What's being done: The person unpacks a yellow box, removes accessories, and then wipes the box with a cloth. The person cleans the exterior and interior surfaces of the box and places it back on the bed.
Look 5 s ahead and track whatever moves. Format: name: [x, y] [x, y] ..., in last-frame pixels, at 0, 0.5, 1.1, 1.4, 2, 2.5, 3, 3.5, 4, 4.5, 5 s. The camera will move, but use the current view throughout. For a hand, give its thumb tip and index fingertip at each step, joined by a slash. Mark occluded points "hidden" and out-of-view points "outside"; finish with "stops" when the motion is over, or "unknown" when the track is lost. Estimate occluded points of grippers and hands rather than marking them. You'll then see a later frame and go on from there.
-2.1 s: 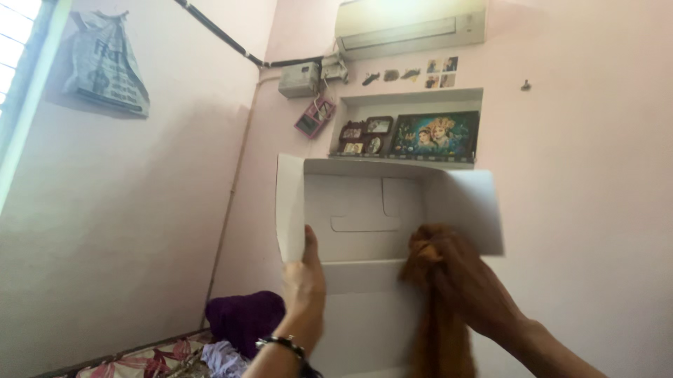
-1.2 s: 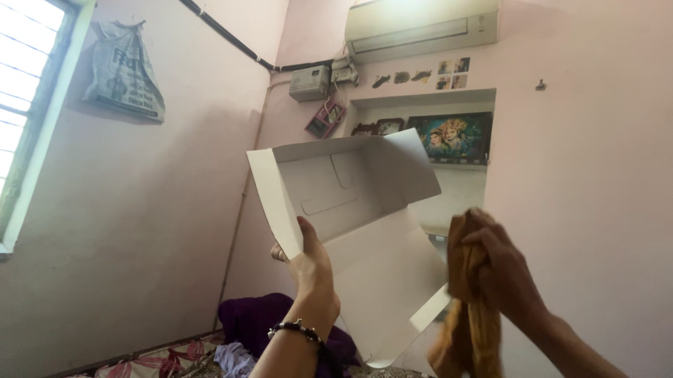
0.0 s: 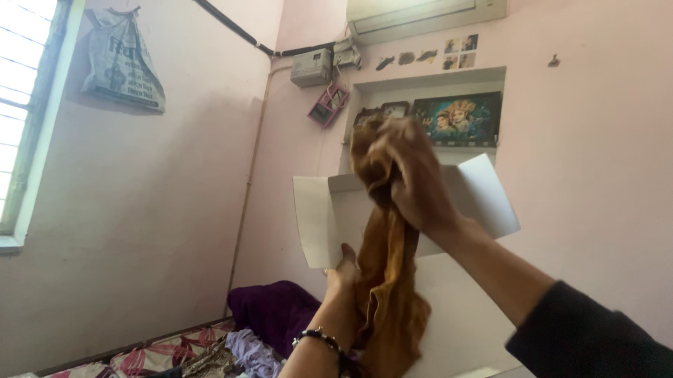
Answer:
yellow cardboard box with white interior: [421, 247] [381, 235] [379, 225] [451, 245] [476, 265] [443, 233] [466, 232] [455, 224] [449, 231] [461, 221] [436, 206]
mustard-brown cloth: [387, 247] [372, 304] [424, 302] [449, 236] [419, 216] [468, 214] [439, 249] [437, 259] [482, 230] [462, 271] [470, 206]
left hand: [347, 246]/[365, 264] [326, 248]/[309, 275] [330, 230]/[320, 248] [382, 218]/[357, 230] [402, 203]/[368, 215] [374, 204]/[351, 220] [401, 223]/[370, 231] [383, 219]/[362, 225] [386, 212]/[381, 227] [397, 244]/[377, 206] [410, 273]/[371, 195]
right hand: [395, 169]/[376, 153] [363, 369]/[348, 270] [438, 314]/[419, 273] [462, 234]/[464, 188] [411, 240]/[393, 187] [474, 219]/[473, 188] [455, 267]/[436, 236] [455, 269]/[426, 241] [491, 231]/[471, 203] [466, 260]/[452, 247] [471, 182]/[449, 190]

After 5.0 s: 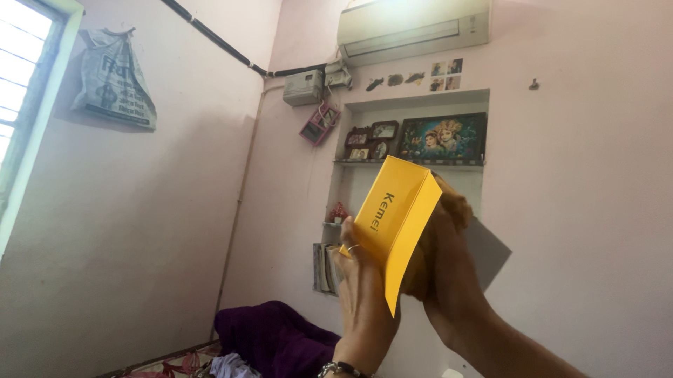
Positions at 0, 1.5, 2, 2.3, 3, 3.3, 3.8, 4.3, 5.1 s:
yellow cardboard box with white interior: [410, 226] [375, 304] [373, 290] [374, 292] [369, 302] [367, 288] [371, 297] [382, 275] outside
mustard-brown cloth: [440, 226] [389, 254] [455, 299] [420, 277] [394, 270] [408, 282] [407, 298] [355, 314] outside
left hand: [388, 290]/[350, 216] [353, 264]/[352, 251] [341, 257]/[332, 227] [347, 253]/[346, 233] [347, 283]/[354, 235] [345, 264]/[341, 226] [350, 258]/[349, 237] [337, 260]/[332, 238] outside/[275, 370]
right hand: [439, 204]/[421, 211] [392, 291]/[375, 233] [459, 337]/[428, 279] [426, 321]/[403, 280] [395, 313]/[366, 266] [416, 336]/[383, 285] [408, 345]/[374, 280] [339, 341]/[317, 287] outside/[372, 361]

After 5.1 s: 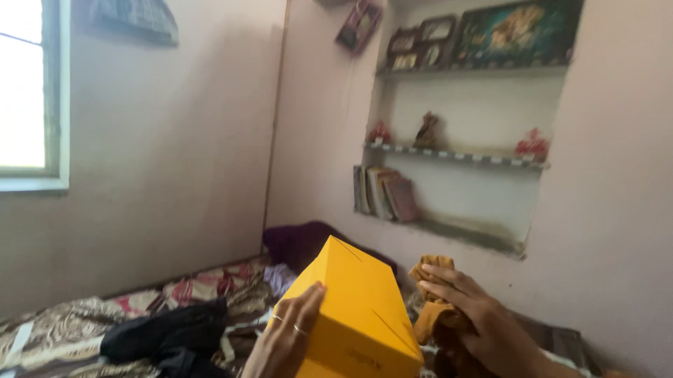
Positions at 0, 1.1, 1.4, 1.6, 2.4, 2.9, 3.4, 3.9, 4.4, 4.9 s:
yellow cardboard box with white interior: [352, 310] outside outside outside outside outside outside outside outside outside
mustard-brown cloth: [439, 307] outside outside outside outside outside outside outside outside outside
left hand: [311, 329]/[318, 288] outside outside outside outside outside outside outside outside outside
right hand: [455, 327]/[421, 284] outside outside outside outside outside outside outside outside outside/[288, 372]

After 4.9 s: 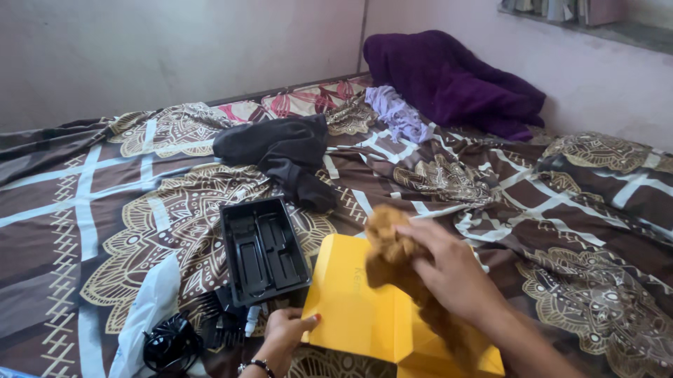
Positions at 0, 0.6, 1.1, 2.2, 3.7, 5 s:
yellow cardboard box with white interior: [397, 310] [404, 298] [400, 298] [408, 298] [400, 309] [417, 303]
mustard-brown cloth: [397, 262] [347, 270] [346, 272] [351, 291] [329, 334] [343, 324]
left hand: [316, 317]/[312, 320] [312, 336]/[303, 331] [306, 341]/[296, 338] [312, 351]/[304, 346] [287, 341]/[297, 332] [305, 343]/[308, 335]
right hand: [420, 262]/[403, 229] [331, 311]/[335, 285] [357, 312]/[344, 284] [349, 284]/[351, 264] [318, 362]/[318, 337] [333, 338]/[340, 315]

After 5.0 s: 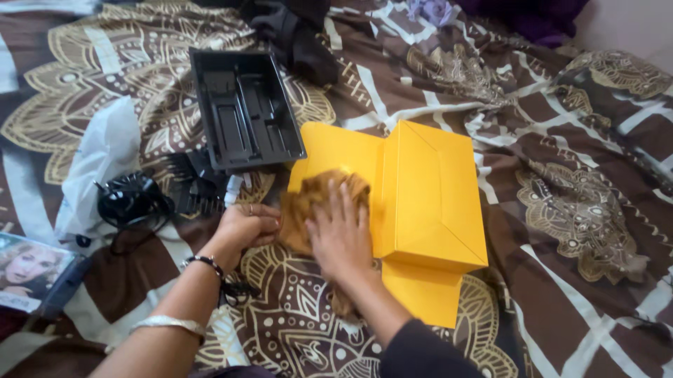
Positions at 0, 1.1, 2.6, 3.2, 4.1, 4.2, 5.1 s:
mustard-brown cloth: [321, 210] [339, 193] [337, 194] [321, 246] [343, 233] [342, 232] [354, 258]
left hand: [275, 224]/[279, 217] [271, 224]/[274, 220] [269, 216]/[272, 217] [271, 224]/[271, 225] [279, 212]/[278, 222] [287, 207]/[284, 214] [291, 262]/[290, 264]
right hand: [308, 221]/[318, 202] [326, 170]/[341, 155] [333, 176]/[344, 160] [314, 227]/[327, 208] [355, 188]/[346, 180] [347, 191]/[342, 185] [355, 197]/[354, 174]

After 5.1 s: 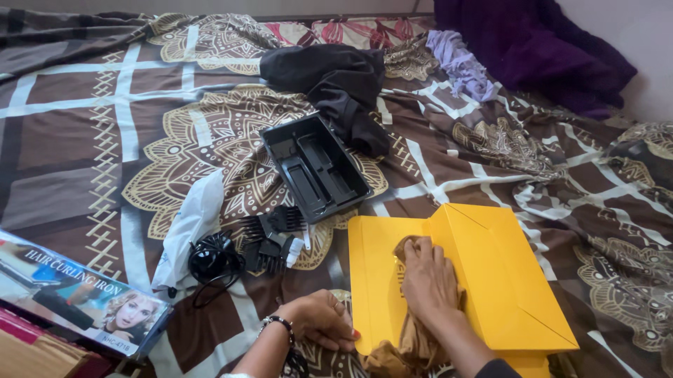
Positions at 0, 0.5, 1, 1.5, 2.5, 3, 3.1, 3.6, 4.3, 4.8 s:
yellow cardboard box with white interior: [463, 283] [460, 284] [459, 286] [459, 283] [458, 280] [456, 276] [457, 275] [454, 273] [449, 279] [451, 278]
mustard-brown cloth: [415, 331] [411, 331] [413, 326] [408, 325] [403, 300] [391, 287] [389, 286] [371, 303] [379, 346] [384, 274]
left hand: [352, 332]/[351, 334] [358, 284]/[349, 292] [358, 284]/[349, 291] [355, 283]/[349, 290] [357, 283]/[349, 288] [353, 278]/[349, 285] [352, 278]/[349, 285] [343, 284]/[345, 286] stops
right hand: [414, 267]/[411, 242] [413, 272]/[406, 251] [407, 267]/[401, 243] [402, 266]/[399, 242] [374, 333]/[398, 275] [371, 265]/[384, 232] [367, 253]/[379, 225] [342, 322]/[352, 271] [409, 363]/[382, 333] [376, 271]/[383, 232]

